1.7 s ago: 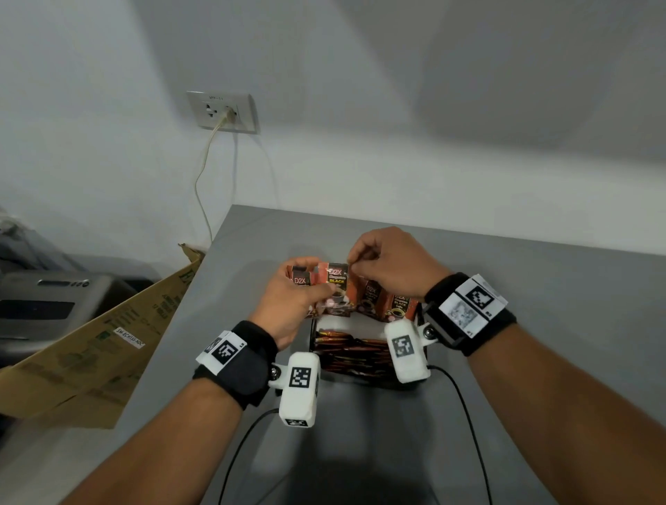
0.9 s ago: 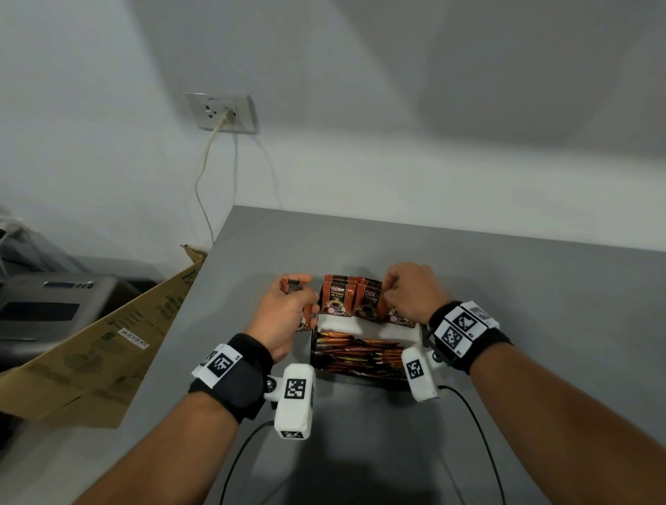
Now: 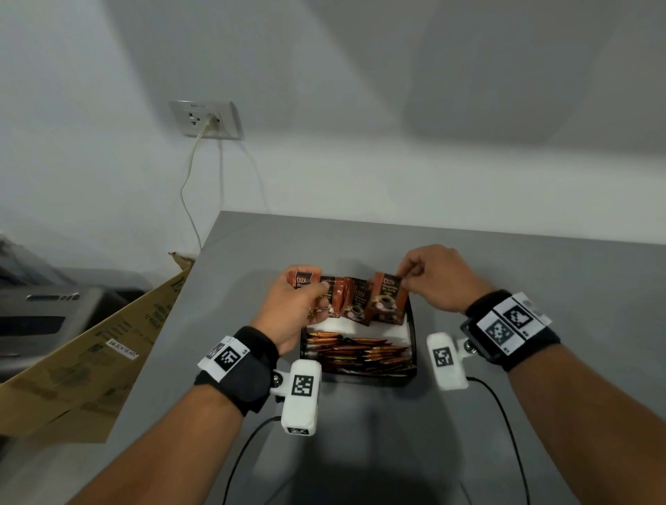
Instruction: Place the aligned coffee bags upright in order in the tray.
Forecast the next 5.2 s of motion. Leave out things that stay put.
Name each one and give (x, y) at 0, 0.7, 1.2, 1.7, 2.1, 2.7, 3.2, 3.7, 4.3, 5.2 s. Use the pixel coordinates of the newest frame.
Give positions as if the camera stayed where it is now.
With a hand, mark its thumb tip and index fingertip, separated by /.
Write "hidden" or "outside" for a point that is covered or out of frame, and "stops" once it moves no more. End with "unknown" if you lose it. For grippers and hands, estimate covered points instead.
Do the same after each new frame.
orange and black coffee sachet: (305, 285) (300, 293) (303, 293) (332, 291) (356, 280) (323, 299) (323, 301) (323, 302) hidden hidden
orange and black coffee sachet: hidden hidden hidden (309, 286) hidden hidden hidden (301, 303) (329, 301) (326, 305)
left hand: (326, 285)/(321, 271) (322, 295)/(321, 285) (325, 296)/(323, 284) (342, 303)/(336, 279) (305, 274)/(302, 261) (279, 297)/(289, 280) (287, 292)/(296, 282) (293, 301)/(304, 263) (280, 297)/(283, 285) (310, 332)/(312, 308)
right hand: (405, 280)/(398, 280) (408, 293)/(402, 297) (407, 293)/(401, 296) (380, 272)/(375, 264) (372, 268)/(366, 264) (340, 289)/(328, 292) (341, 287)/(331, 291) (338, 274)/(311, 262) (340, 285)/(334, 285) (354, 298)/(343, 294)

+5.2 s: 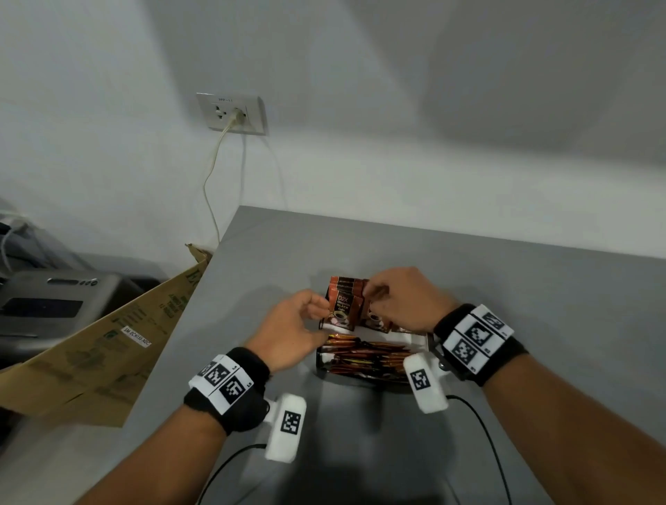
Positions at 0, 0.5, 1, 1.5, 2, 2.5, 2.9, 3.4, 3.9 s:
bunch of orange coffee sachets: (360, 347) (374, 341) (370, 340) (367, 335) (366, 328) (371, 297) (363, 301) (386, 306) (400, 335)
left hand: (328, 334)/(331, 309) (336, 345)/(352, 323) (336, 358)/(348, 343) (335, 340)/(341, 334) (335, 329)/(339, 319) (341, 287)/(350, 282) (351, 294)/(345, 268) (388, 296)/(382, 280) (409, 313)/(399, 288)
right hand: (374, 302)/(362, 297) (385, 346)/(382, 329) (383, 340)/(378, 333) (376, 335)/(369, 322) (377, 324)/(366, 316) (385, 292)/(375, 279) (420, 286)/(415, 273) (397, 281)/(407, 293) (379, 355)/(378, 276)

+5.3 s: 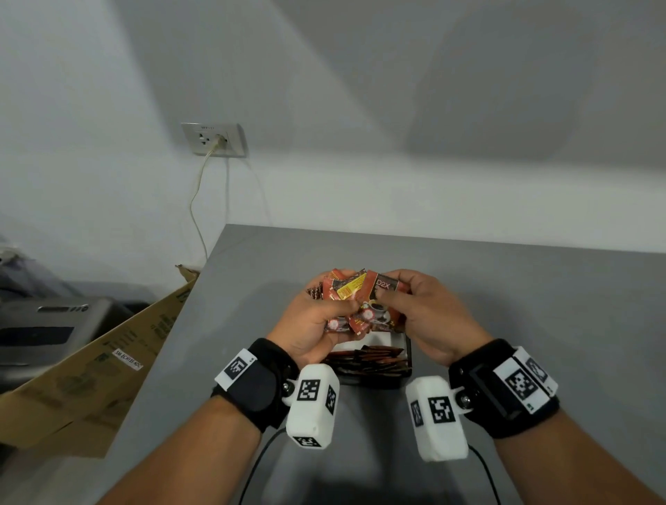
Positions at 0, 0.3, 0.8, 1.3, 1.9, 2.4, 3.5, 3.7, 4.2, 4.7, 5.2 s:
bunch of orange coffee sachets: (357, 299) (335, 311) (351, 296) (357, 294) (363, 301) (362, 307) (361, 297) (365, 294) (367, 296) stops
left hand: (360, 307)/(358, 280) (347, 275)/(353, 290) (358, 300)/(346, 265) (358, 308)/(358, 283) (341, 309)/(354, 287) (361, 321)/(360, 286) (352, 306)/(348, 271) (349, 306)/(344, 276) (342, 297)/(344, 274) (350, 311)/(346, 279) (338, 291)/(349, 282)
right hand: (374, 292)/(369, 286) (378, 297)/(368, 292) (372, 299)/(374, 289) (382, 286)/(374, 278) (405, 275)/(394, 271) (381, 297)/(374, 291) (380, 286)/(373, 282) (394, 273)/(384, 269) (404, 277)/(389, 273) (390, 281)/(377, 277) (393, 287)/(377, 283)

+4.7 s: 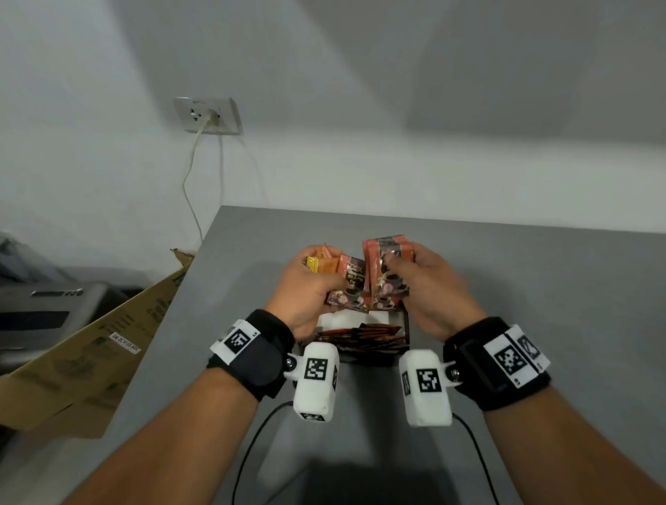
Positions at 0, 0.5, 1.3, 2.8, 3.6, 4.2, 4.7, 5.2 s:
bunch of orange coffee sachets: (366, 275) (366, 278) (369, 280) (363, 273) (344, 286) (334, 284) (299, 281) (303, 288)
left hand: (347, 287)/(344, 256) (335, 268)/(346, 259) (338, 286)/(335, 268) (349, 273)/(345, 268) (365, 291)/(362, 255) (347, 294)/(347, 247) (315, 275)/(309, 252) (318, 282)/(318, 267)
right hand: (387, 257)/(374, 254) (390, 263)/(375, 259) (395, 270)/(384, 257) (380, 272)/(371, 260) (344, 322)/(330, 253) (340, 280)/(339, 237) (403, 274)/(396, 272) (395, 288)/(386, 284)

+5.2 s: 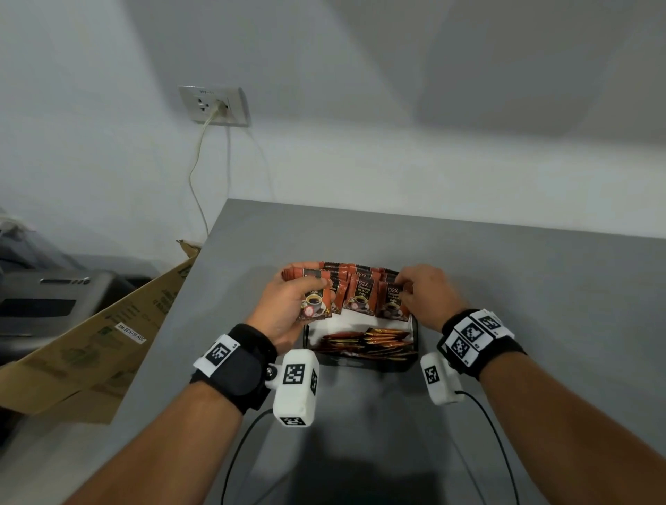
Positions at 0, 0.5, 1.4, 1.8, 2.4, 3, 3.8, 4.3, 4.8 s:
bunch of orange coffee sachets: (310, 291) (321, 293) (294, 292) (299, 293) (321, 281) (313, 295) (316, 300) (315, 307) (318, 306)
orange and black coffee sachet: hidden hidden hidden hidden (344, 281) (392, 303) stops
left hand: (325, 285)/(326, 269) (329, 301)/(332, 272) (311, 286)/(307, 272) (316, 289)/(318, 280) (356, 298)/(349, 268) (334, 290)/(329, 274) (331, 297)/(333, 280) (329, 302)/(328, 288) (325, 311)/(333, 285)
right hand: (404, 292)/(395, 287) (406, 284)/(402, 274) (380, 286)/(367, 285) (382, 282)/(370, 281) (358, 278)/(350, 270) (412, 298)/(400, 296) (392, 319)/(381, 318) (397, 327)/(384, 315) (400, 306)/(390, 302)

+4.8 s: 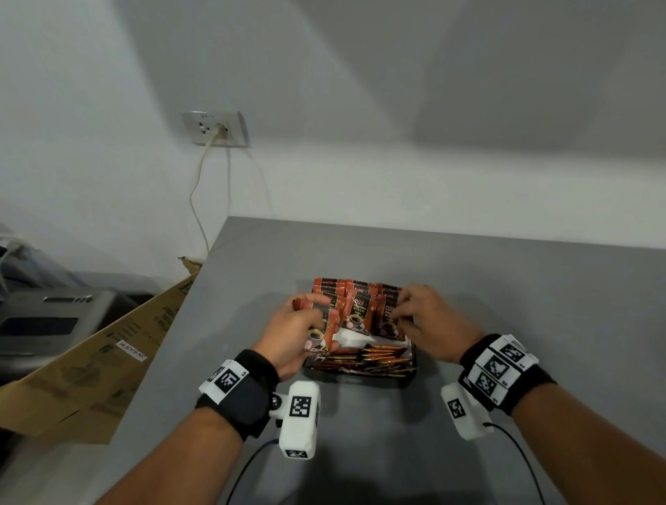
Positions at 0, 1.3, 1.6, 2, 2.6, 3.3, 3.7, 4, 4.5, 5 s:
bunch of orange coffee sachets: (315, 323) (302, 319) (312, 306) (310, 307) (311, 314) (312, 295) (263, 301) (267, 304) (284, 309) (290, 298)
orange and black coffee sachet: hidden hidden (332, 309) (390, 314) (391, 322) (387, 330) stops
orange and black coffee sachet: hidden hidden hidden hidden hidden (336, 299) (325, 311) (324, 313) stops
orange and black coffee sachet: hidden hidden hidden hidden hidden hidden hidden hidden (290, 313) (351, 291)
left hand: (322, 328)/(330, 302) (304, 330)/(316, 305) (339, 324)/(334, 298) (326, 305)/(321, 289) (325, 311)/(322, 297) (345, 311)/(334, 285) (284, 299)/(277, 288) (287, 305)/(282, 293) (294, 315)/(296, 298) (313, 297)/(306, 284)
right hand: (397, 321)/(387, 317) (379, 303)/(366, 304) (353, 296)/(349, 292) (403, 304)/(399, 299) (406, 313)/(397, 311) (352, 289)/(343, 286) (346, 301)/(333, 304) (345, 303)/(333, 304) (344, 302)/(337, 296) (371, 281)/(364, 282)

